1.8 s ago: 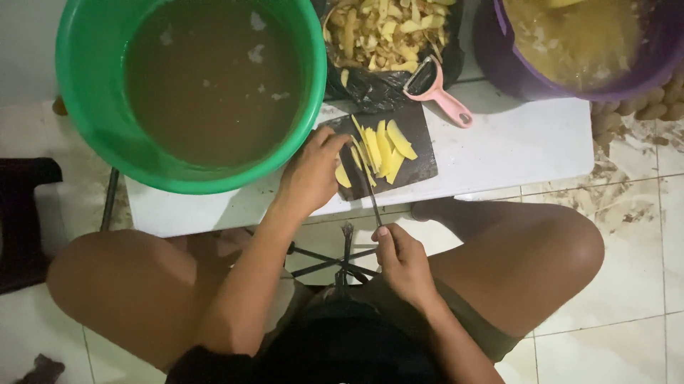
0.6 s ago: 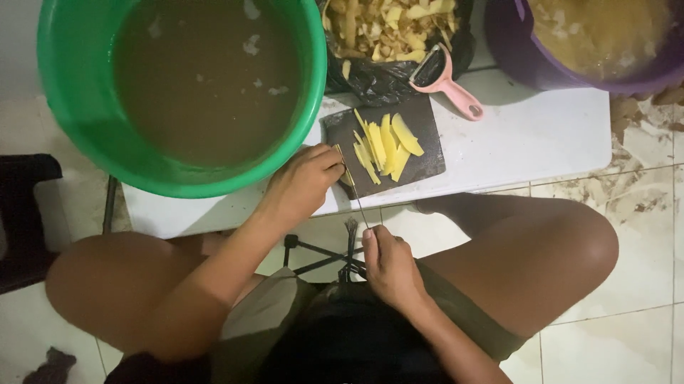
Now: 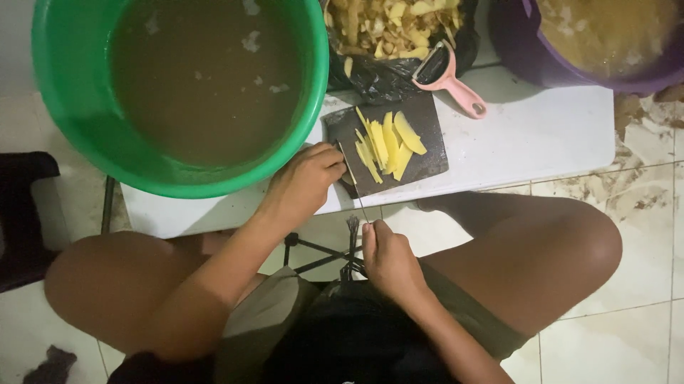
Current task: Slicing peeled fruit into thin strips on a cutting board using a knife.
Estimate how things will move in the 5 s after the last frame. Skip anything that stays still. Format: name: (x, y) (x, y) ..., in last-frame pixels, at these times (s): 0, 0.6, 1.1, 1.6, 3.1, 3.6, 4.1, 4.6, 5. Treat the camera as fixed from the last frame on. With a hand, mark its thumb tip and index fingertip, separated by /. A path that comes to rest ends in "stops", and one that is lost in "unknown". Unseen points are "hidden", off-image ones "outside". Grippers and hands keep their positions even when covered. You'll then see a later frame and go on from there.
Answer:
yellow peeled slice: (344, 166) (344, 165) hidden hidden (341, 162) (340, 159) stops
right hand: (369, 226)/(366, 245) (378, 242)/(378, 252) (372, 233)/(368, 251) (371, 232)/(370, 250) (378, 235)/(372, 253) (370, 235)/(364, 252) (370, 231)/(365, 250) (375, 236)/(372, 257) (373, 229)/(368, 250)

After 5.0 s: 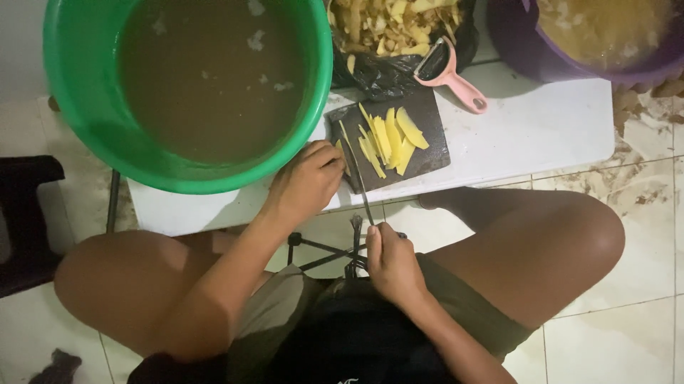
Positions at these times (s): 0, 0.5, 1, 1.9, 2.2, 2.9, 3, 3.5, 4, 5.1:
kitchen knife: (362, 191) (357, 191) (356, 189) (361, 190) (355, 190) (370, 203) (378, 201) (383, 198) (383, 195) (388, 184)
left hand: (341, 169)/(341, 168) (340, 169)/(343, 166) (341, 169)/(343, 166) (338, 169)/(342, 165) (338, 167)/(343, 162) (341, 168)/(344, 163) (341, 169)/(342, 166) (361, 190)/(370, 163) (383, 197)/(381, 144) (364, 175)/(366, 126)
right hand: (376, 228)/(371, 249) (365, 229)/(365, 244) (367, 224)/(367, 243) (372, 226)/(369, 246) (365, 228)/(365, 244) (383, 239)/(378, 257) (389, 237)/(383, 253) (388, 231)/(394, 229) (390, 228)/(394, 225) (396, 221)/(388, 221)

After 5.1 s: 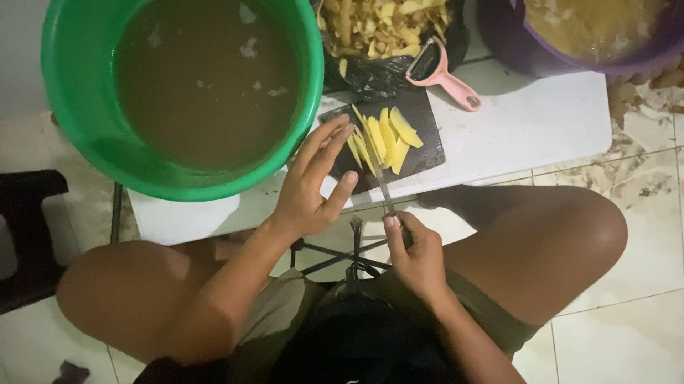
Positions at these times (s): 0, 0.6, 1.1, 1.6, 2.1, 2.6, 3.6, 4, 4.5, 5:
kitchen knife: (382, 183) (436, 169) (440, 171) (368, 190) (379, 183) (392, 183) (374, 190) (374, 189) (370, 189) (369, 187)
broad yellow peeled slice: (406, 128) (408, 124) (410, 119) (331, 161) (327, 154) (328, 153) (351, 147) stops
pile of yellow strips and slices: (382, 141) (382, 141) (382, 141) (382, 141) (385, 139) (401, 137) (407, 138) stops
left hand: (354, 176)/(354, 127) (413, 149)/(416, 133) (414, 123)/(429, 114) (327, 157)/(326, 136) (326, 157)/(325, 143) (325, 156)/(324, 143) (350, 157)/(351, 152) (347, 152)/(347, 149) stops
right hand: (391, 220)/(384, 221) (430, 214)/(411, 211) (435, 214)/(414, 211) (383, 219)/(372, 226) (392, 210)/(384, 221) (405, 207)/(395, 219) (386, 217)/(378, 226) (385, 213)/(378, 225) (380, 209)/(380, 222) (374, 209)/(380, 223)

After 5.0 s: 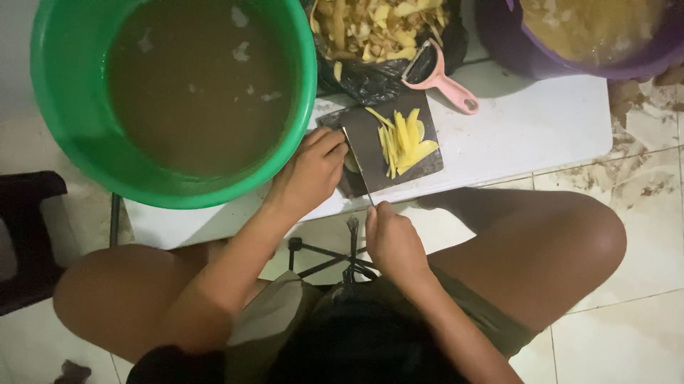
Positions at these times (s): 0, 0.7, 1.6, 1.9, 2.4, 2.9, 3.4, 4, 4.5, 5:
kitchen knife: (367, 190) (380, 205) (380, 208) (377, 201) (378, 184) (364, 190) (362, 191) (372, 204) (369, 194) (373, 189)
right hand: (372, 212)/(379, 227) (392, 240)/(395, 257) (395, 254)/(402, 264) (386, 232)/(392, 250) (388, 210)/(390, 229) (370, 213)/(377, 230) (368, 214)/(375, 229) (384, 245)/(389, 259) (376, 219)/(381, 237) (384, 217)/(384, 236)

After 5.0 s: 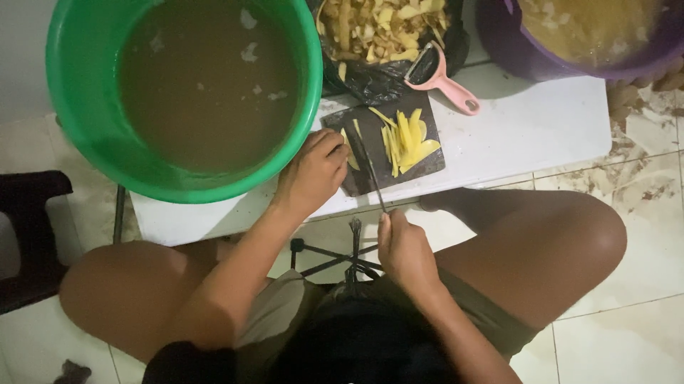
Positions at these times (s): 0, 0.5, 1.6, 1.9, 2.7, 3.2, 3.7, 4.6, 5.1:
right hand: (388, 216)/(388, 235) (376, 215)/(380, 236) (374, 221)/(381, 237) (375, 211)/(381, 225) (371, 216)/(378, 233) (369, 214)/(378, 226) (381, 230)/(387, 243) (375, 218)/(381, 238) (371, 215)/(377, 229)

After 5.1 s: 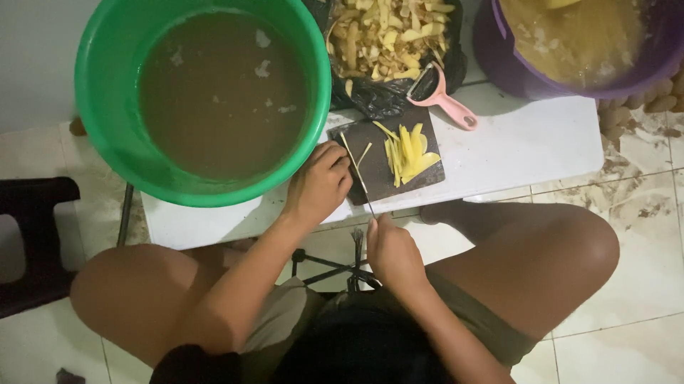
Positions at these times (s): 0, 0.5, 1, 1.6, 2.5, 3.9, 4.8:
kitchen knife: (367, 197) (377, 206) (373, 203) (369, 200) (373, 209) (391, 201) (393, 195)
left hand: (344, 167)/(348, 162) (345, 167)/(348, 163) (347, 166)/(348, 162) (343, 165)/(347, 161) (345, 163)/(347, 161) (399, 198)/(384, 161) (385, 162)/(385, 144)
right hand: (373, 223)/(379, 237) (386, 235)/(389, 249) (381, 229)/(387, 244) (379, 226)/(383, 242) (382, 242)/(386, 251) (395, 232)/(404, 227) (400, 225)/(401, 223)

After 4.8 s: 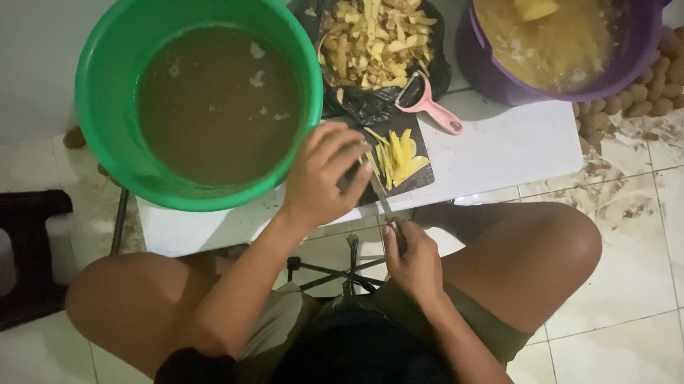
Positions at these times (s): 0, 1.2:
kitchen knife: (383, 198) (448, 174)
left hand: (372, 164)/(372, 148) (389, 178)/(406, 153)
right hand: (390, 227)/(392, 226) (441, 217)/(424, 209)

